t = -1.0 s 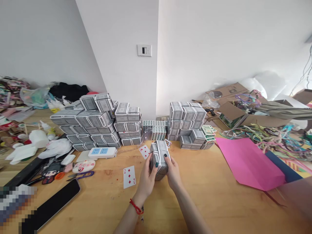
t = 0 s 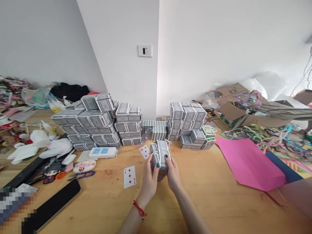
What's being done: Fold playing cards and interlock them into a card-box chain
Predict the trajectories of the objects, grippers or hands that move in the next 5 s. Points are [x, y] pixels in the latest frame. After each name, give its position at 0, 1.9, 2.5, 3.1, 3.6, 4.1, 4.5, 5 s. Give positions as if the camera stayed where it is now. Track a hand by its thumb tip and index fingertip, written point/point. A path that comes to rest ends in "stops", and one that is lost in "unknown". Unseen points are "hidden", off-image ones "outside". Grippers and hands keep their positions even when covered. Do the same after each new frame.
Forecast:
ring of folded playing cards (box walls): [162, 166] [163, 166] [165, 167] [169, 164] [171, 164] [166, 163] stops
L-shaped folded playing-card lid: [158, 155] [162, 158] [164, 158] [168, 157] [169, 158] [160, 155] [152, 153] [138, 167]
left hand: [156, 166]/[152, 155] [148, 159]/[146, 147] [158, 153]/[159, 146] [171, 174]/[155, 146] [174, 169]/[160, 147] unknown
right hand: [166, 158]/[164, 155] [172, 159]/[168, 156] [172, 157]/[168, 153] [178, 156]/[175, 154] [179, 157]/[177, 154] [178, 161]/[176, 162] [180, 163]/[179, 157] [175, 154]/[174, 146]

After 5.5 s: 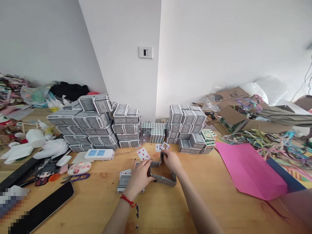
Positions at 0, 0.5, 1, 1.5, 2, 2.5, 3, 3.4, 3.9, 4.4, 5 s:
ring of folded playing cards (box walls): [162, 169] [162, 173] [160, 173] [159, 181] stops
L-shaped folded playing-card lid: [126, 181] [126, 181] [126, 181] [134, 172] [158, 170] [162, 172] [163, 169] stops
left hand: [153, 177]/[154, 161] [153, 177]/[154, 161] [150, 189]/[148, 160] [130, 182]/[131, 165] [156, 184]/[158, 161] [148, 166]/[149, 160] [151, 169]/[151, 161] [150, 170]/[151, 162] stops
right hand: [166, 156]/[161, 151] [162, 164]/[160, 152] [162, 164]/[161, 151] [177, 162]/[177, 155] [169, 170]/[169, 153] [174, 169]/[176, 159] [174, 170]/[179, 159] [175, 170]/[178, 159] [174, 172]/[178, 160] [173, 173]/[178, 163] [172, 173]/[178, 163]

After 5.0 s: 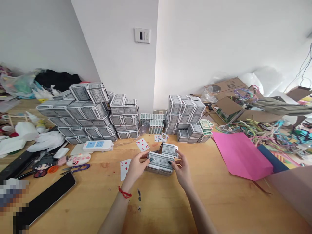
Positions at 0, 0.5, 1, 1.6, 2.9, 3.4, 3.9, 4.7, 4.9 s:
left hand: [149, 160]/[150, 152] [149, 161]/[148, 153] [149, 162]/[147, 153] [148, 163]/[146, 154] [146, 165]/[142, 155] [146, 164]/[142, 155] [146, 164]/[143, 155] [151, 169]/[144, 156] [151, 168]/[144, 156]
right hand: [172, 161]/[176, 151] [171, 168]/[176, 155] [171, 170]/[176, 155] [171, 171]/[178, 155] [168, 168]/[175, 152] [168, 168]/[174, 154] [168, 169]/[173, 155] [168, 170]/[172, 158] [167, 171]/[172, 159]

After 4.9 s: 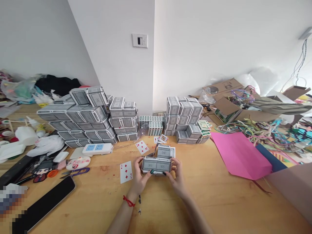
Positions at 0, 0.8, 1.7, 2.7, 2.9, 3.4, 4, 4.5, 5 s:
ring of folded playing cards (box walls): [157, 167] [156, 161] [154, 160] [158, 155] [157, 154] [157, 151] [159, 155] [161, 149] [166, 153]
L-shaped folded playing-card lid: [159, 161] [157, 156] [156, 155] [155, 146] [155, 145] [154, 144] [154, 145] [152, 139] [158, 148]
left hand: [150, 170]/[143, 158] [153, 171]/[144, 158] [155, 170]/[154, 163] [160, 157]/[161, 147] [159, 156]/[160, 147] [158, 152]/[158, 144] [158, 149]/[158, 146] [155, 144]/[156, 135] [155, 153]/[159, 145]
right hand: [167, 172]/[171, 160] [168, 159]/[171, 147] [167, 160]/[165, 150] [155, 162]/[163, 150] [155, 162]/[165, 150] [159, 159]/[166, 151] [168, 157]/[165, 155] [170, 136]/[166, 135] [170, 136]/[167, 138]

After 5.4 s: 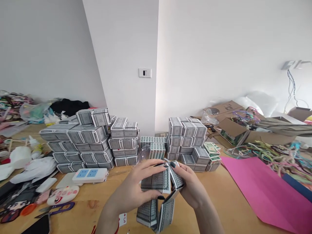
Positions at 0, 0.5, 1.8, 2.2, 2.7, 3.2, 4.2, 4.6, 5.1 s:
ring of folded playing cards (box walls): [166, 198] [169, 201] [170, 204] [168, 202] [166, 194] [168, 193] [171, 194] stops
L-shaped folded playing-card lid: [155, 187] [158, 190] [155, 197] [154, 194] [155, 187] [155, 184] [157, 191] [157, 192] [158, 190]
left hand: [161, 193]/[166, 169] [163, 196]/[171, 171] [154, 202]/[166, 181] [157, 198]/[165, 178] [156, 188]/[162, 162] [158, 186]/[162, 161] [159, 166]/[157, 154] [158, 164]/[158, 154] [159, 162]/[159, 153]
right hand: [173, 165]/[167, 167] [172, 166]/[167, 168] [169, 167]/[167, 172] [169, 167]/[165, 172] [165, 169]/[162, 166] [167, 173]/[166, 166] [167, 171]/[164, 161] [168, 169]/[164, 163] [169, 167]/[166, 163]

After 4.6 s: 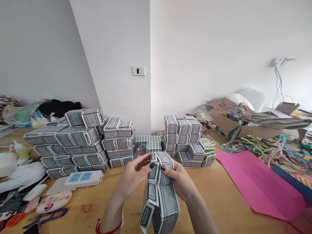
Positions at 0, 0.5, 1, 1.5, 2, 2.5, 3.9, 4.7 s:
ring of folded playing cards (box walls): [166, 194] [167, 192] [168, 193] [168, 193] [168, 190] [167, 192] [166, 191] [168, 187]
L-shaped folded playing-card lid: [152, 192] [153, 189] [154, 189] [155, 188] [159, 188] [157, 192] stops
left hand: [153, 163]/[153, 153] [154, 161]/[154, 151] [154, 160]/[155, 152] [157, 163]/[157, 152] [160, 165]/[157, 150] [158, 167]/[156, 154] [160, 168]/[157, 153] [164, 169]/[158, 155]
right hand: [163, 168]/[159, 162] [164, 166]/[161, 161] [164, 165]/[162, 161] [168, 160]/[163, 159] [169, 159]/[163, 155] [166, 161]/[162, 160] [169, 160]/[168, 160] [169, 159]/[166, 162]

